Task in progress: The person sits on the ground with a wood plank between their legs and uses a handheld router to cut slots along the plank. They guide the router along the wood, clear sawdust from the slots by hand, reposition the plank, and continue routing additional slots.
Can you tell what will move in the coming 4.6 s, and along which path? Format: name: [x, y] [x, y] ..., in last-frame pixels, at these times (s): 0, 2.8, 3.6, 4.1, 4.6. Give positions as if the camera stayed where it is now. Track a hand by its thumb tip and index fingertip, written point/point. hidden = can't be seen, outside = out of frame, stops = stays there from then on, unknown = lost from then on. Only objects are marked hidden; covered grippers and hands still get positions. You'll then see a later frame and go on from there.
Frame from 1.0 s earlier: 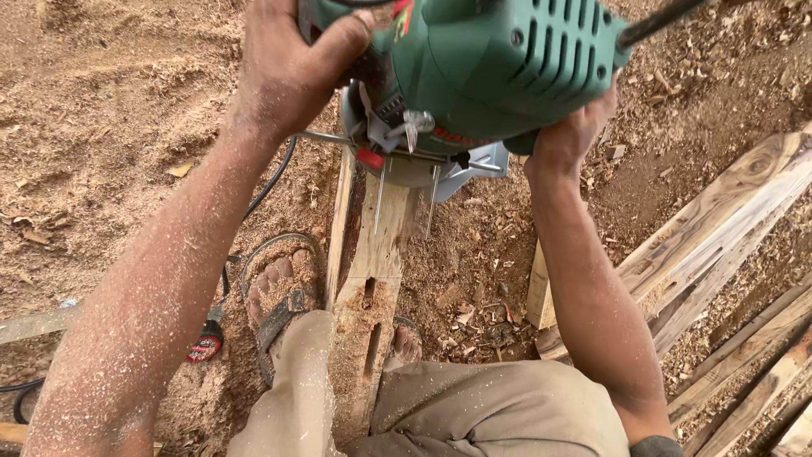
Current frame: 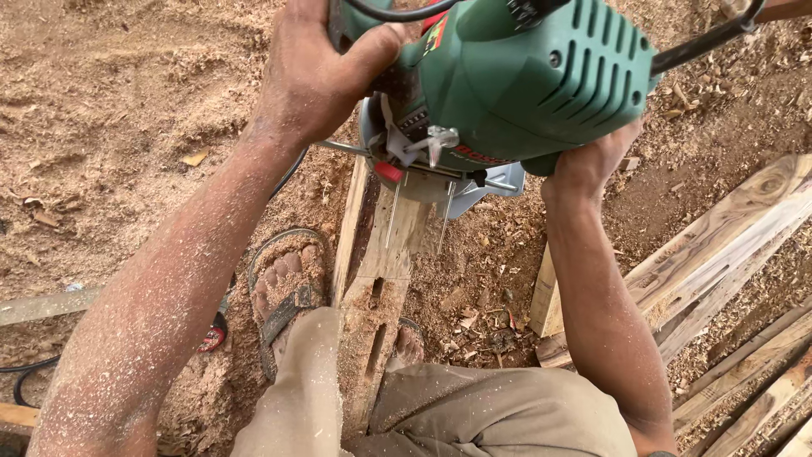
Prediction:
left hand: [393, 39]/[375, 2] [375, 21]/[370, 32] [381, 39]/[365, 19] [368, 24]/[359, 51] [361, 27]/[347, 51]
right hand: [591, 90]/[596, 79] [590, 62]/[603, 43] [584, 89]/[595, 76] [583, 84]/[589, 71] [582, 87]/[594, 63]

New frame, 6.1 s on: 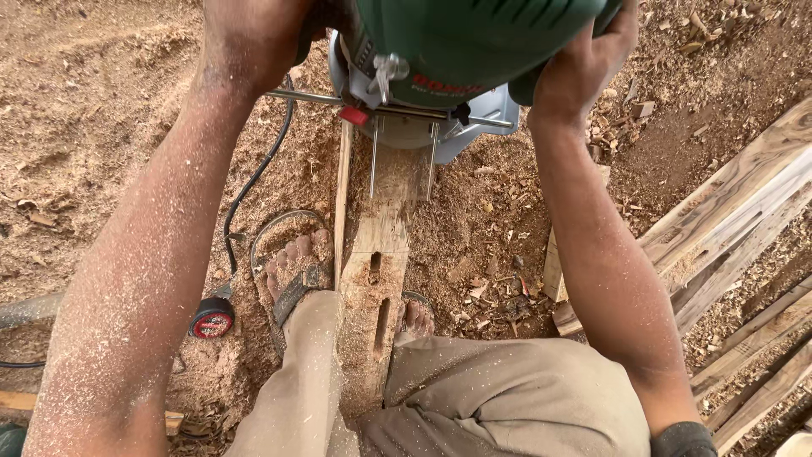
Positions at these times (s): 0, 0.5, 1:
green Bosch plunge router: [431, 51] [440, 74] [442, 65]
right hand: outside [576, 40]/[592, 13] [574, 23]/outside

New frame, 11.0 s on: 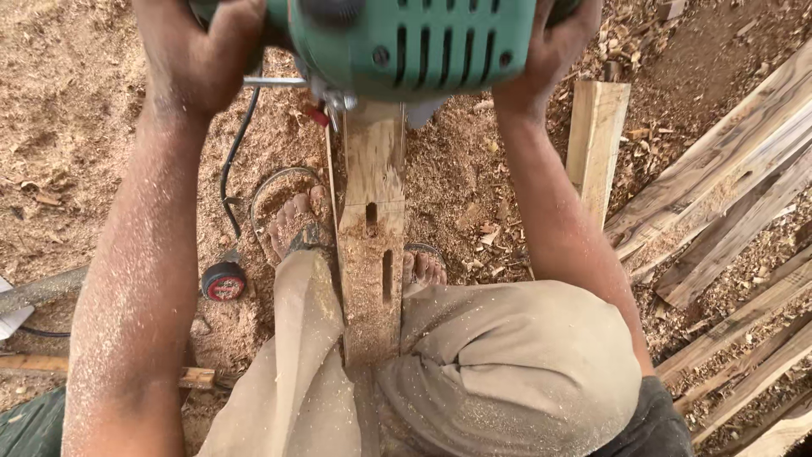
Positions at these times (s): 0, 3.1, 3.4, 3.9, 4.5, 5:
green Bosch plunge router: [393, 41] [71, 81] stops
left hand: outside/[246, 13] outside/[28, 99] outside/[41, 85] outside/[41, 89] outside/[26, 86] outside/[29, 88]

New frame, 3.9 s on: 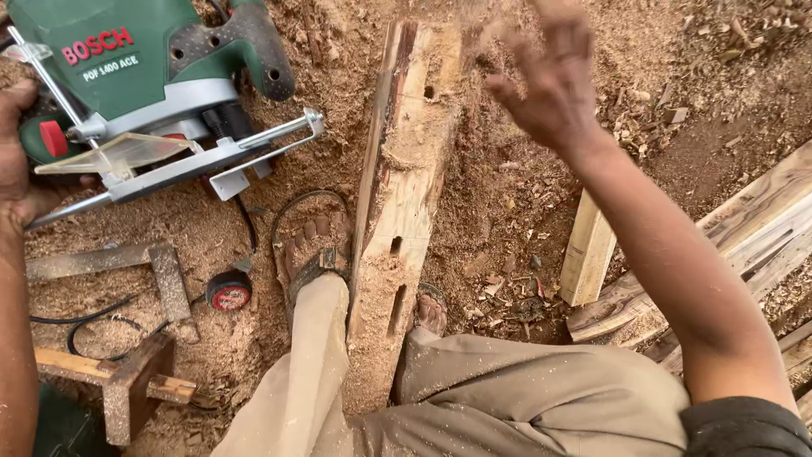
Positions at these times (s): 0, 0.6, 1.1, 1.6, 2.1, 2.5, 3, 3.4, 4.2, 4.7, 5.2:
green Bosch plunge router: [140, 83] [136, 79] [137, 81] [138, 80] [139, 81] [143, 86] [162, 111] [180, 113] [173, 106] [152, 71] [150, 71]
left hand: [33, 58]/[110, 79] [26, 60]/[98, 74] [27, 61]/[100, 77] [27, 64]/[98, 80] [25, 64]/[94, 80] [27, 55]/[106, 75] [23, 55]/[93, 77] [49, 76]/[92, 102] [35, 68]/[92, 95] [25, 55]/[82, 82] unknown
right hand: [464, 101]/[476, 47] [423, 123]/[440, 103] [425, 108]/[438, 66] [432, 117]/[442, 60] [428, 116]/[441, 68] [442, 101]/[453, 89] [438, 118]/[452, 86] [447, 97]/[462, 76] [503, 41]/[522, 2] [528, 13]/outside [552, 193]/[561, 188]

